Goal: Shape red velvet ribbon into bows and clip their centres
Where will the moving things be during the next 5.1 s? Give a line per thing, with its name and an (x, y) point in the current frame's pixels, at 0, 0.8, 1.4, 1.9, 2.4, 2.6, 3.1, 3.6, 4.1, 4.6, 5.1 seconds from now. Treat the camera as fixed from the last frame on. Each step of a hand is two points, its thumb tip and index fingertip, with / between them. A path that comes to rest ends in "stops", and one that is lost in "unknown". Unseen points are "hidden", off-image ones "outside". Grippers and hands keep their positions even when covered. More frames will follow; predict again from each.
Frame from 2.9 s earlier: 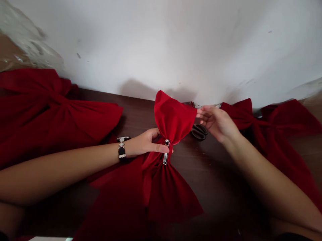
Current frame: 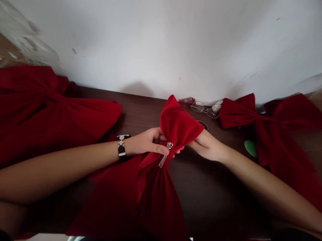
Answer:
red velvet bow with metal clip: (166, 154) (166, 155) (165, 154) (165, 154) (166, 153) (167, 153) (168, 151) (168, 148) stops
left hand: (172, 155)/(180, 145) (171, 154)/(179, 143) (170, 155)/(178, 138) (170, 156)/(184, 132) (170, 152)/(179, 131) (171, 159)/(182, 132) (171, 158)/(182, 133) (171, 153)/(175, 132) (170, 151)/(173, 131) (170, 153)/(174, 133) (171, 154)/(172, 133)
right hand: (183, 138)/(181, 148) (186, 139)/(192, 151) (183, 138)/(190, 151) (181, 140)/(186, 152) (182, 141)/(182, 150) (183, 139)/(183, 149) (182, 140)/(184, 148) (184, 139)/(183, 142) (185, 142)/(182, 141) (186, 138)/(186, 141) (186, 140)/(184, 143)

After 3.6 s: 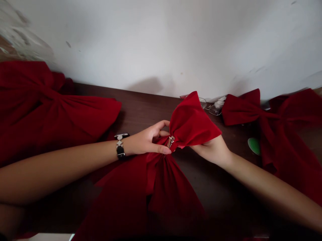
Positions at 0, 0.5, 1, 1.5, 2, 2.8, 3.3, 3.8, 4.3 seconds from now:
left hand: (172, 152)/(176, 130) (171, 151)/(174, 130) (171, 152)/(175, 132) (172, 153)/(173, 131) (173, 156)/(167, 134) (173, 155)/(167, 136) (172, 158)/(175, 140) stops
right hand: (185, 138)/(184, 140) (187, 140)/(184, 139) (188, 136)/(188, 140) (187, 139)/(186, 142) (183, 143)/(178, 140) (185, 141)/(184, 143) (189, 146)/(181, 145) (188, 144)/(186, 150) (189, 144)/(187, 149)

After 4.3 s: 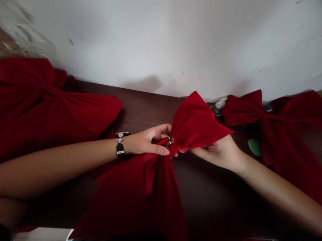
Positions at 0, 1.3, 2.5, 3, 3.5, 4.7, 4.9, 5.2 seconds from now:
red velvet bow with metal clip: (168, 149) (166, 136) (168, 149) (169, 155) (167, 149) (167, 152) stops
needle with red thread: hidden hidden (257, 125) (223, 131) (197, 136) (172, 148) stops
left hand: (172, 154)/(177, 139) (172, 138)/(168, 122) (172, 158)/(179, 133) (172, 165)/(182, 151) (172, 157)/(176, 136) (170, 157)/(177, 134) stops
right hand: (189, 143)/(187, 147) (180, 139)/(174, 131) (261, 130)/(253, 135) unknown

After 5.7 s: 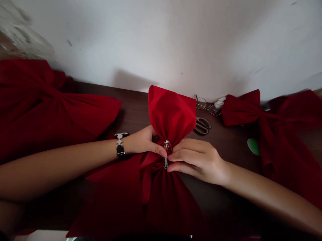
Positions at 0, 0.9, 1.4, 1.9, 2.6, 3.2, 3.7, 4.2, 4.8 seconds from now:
red velvet bow with metal clip: (166, 154) (166, 156) (167, 153) (165, 156) (166, 157) (166, 150) (166, 152) (165, 151) (163, 146)
needle with red thread: (170, 159) (169, 161) (172, 149) hidden hidden hidden (209, 108) (226, 102) (246, 94)
left hand: (170, 158)/(178, 135) (169, 160)/(176, 134) (170, 157)/(172, 140) (171, 159)/(176, 155) (174, 159)/(179, 152) (172, 149)/(179, 140) (171, 154)/(177, 147) (171, 153)/(176, 141) (170, 148)/(173, 139)
right hand: (169, 173)/(170, 163) (168, 170)/(171, 163) (172, 150)/(183, 152) (182, 139)/(190, 143) (180, 143)/(182, 145) (199, 111)/(201, 120) (215, 105)/(212, 105) unknown

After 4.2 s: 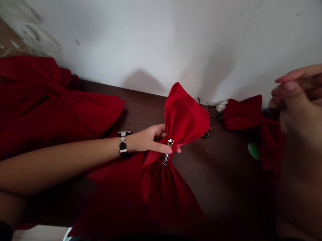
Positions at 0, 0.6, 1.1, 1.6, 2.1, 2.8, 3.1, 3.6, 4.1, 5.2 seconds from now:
red velvet bow with metal clip: (168, 151) (166, 146) (166, 152) (166, 155) (167, 154) (169, 153) (170, 154) (170, 148) (173, 138) (172, 146)
needle with red thread: (230, 106) (249, 99) (201, 124) hidden hidden hidden hidden hidden hidden hidden
left hand: (173, 153)/(179, 143) (173, 149)/(175, 140) (171, 155)/(179, 151) (172, 157)/(181, 152) (173, 156)/(178, 149) (176, 157)/(180, 145) (175, 156)/(182, 140) (174, 156)/(182, 127) (177, 140)/(182, 128) (178, 150)/(185, 144)

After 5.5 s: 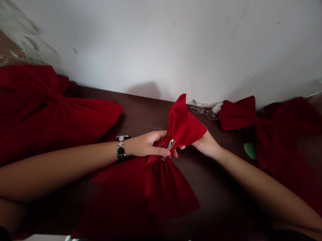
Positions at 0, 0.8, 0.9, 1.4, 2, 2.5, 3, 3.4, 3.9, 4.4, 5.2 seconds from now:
red velvet bow with metal clip: (168, 149) (168, 149) (169, 150) (168, 158) (165, 161) (165, 160) (164, 160) (164, 160) (166, 155) (166, 148) (165, 147)
left hand: (173, 155)/(183, 145) (172, 155)/(187, 146) (172, 155)/(187, 145) (172, 144)/(176, 142) (174, 138)/(179, 143) (173, 136)/(174, 138) (172, 136)/(173, 138) (173, 136)/(173, 139) (171, 157)/(180, 129) (170, 152)/(177, 122) (170, 152)/(180, 127)
right hand: (178, 139)/(183, 143) (179, 139)/(185, 144) (180, 139)/(186, 145) (176, 144)/(177, 138) (176, 145)/(183, 154) (173, 147)/(173, 146) (178, 145)/(174, 145) (177, 144)/(174, 145) (180, 142)/(181, 143) (183, 139)/(182, 144) (185, 143)/(183, 145)

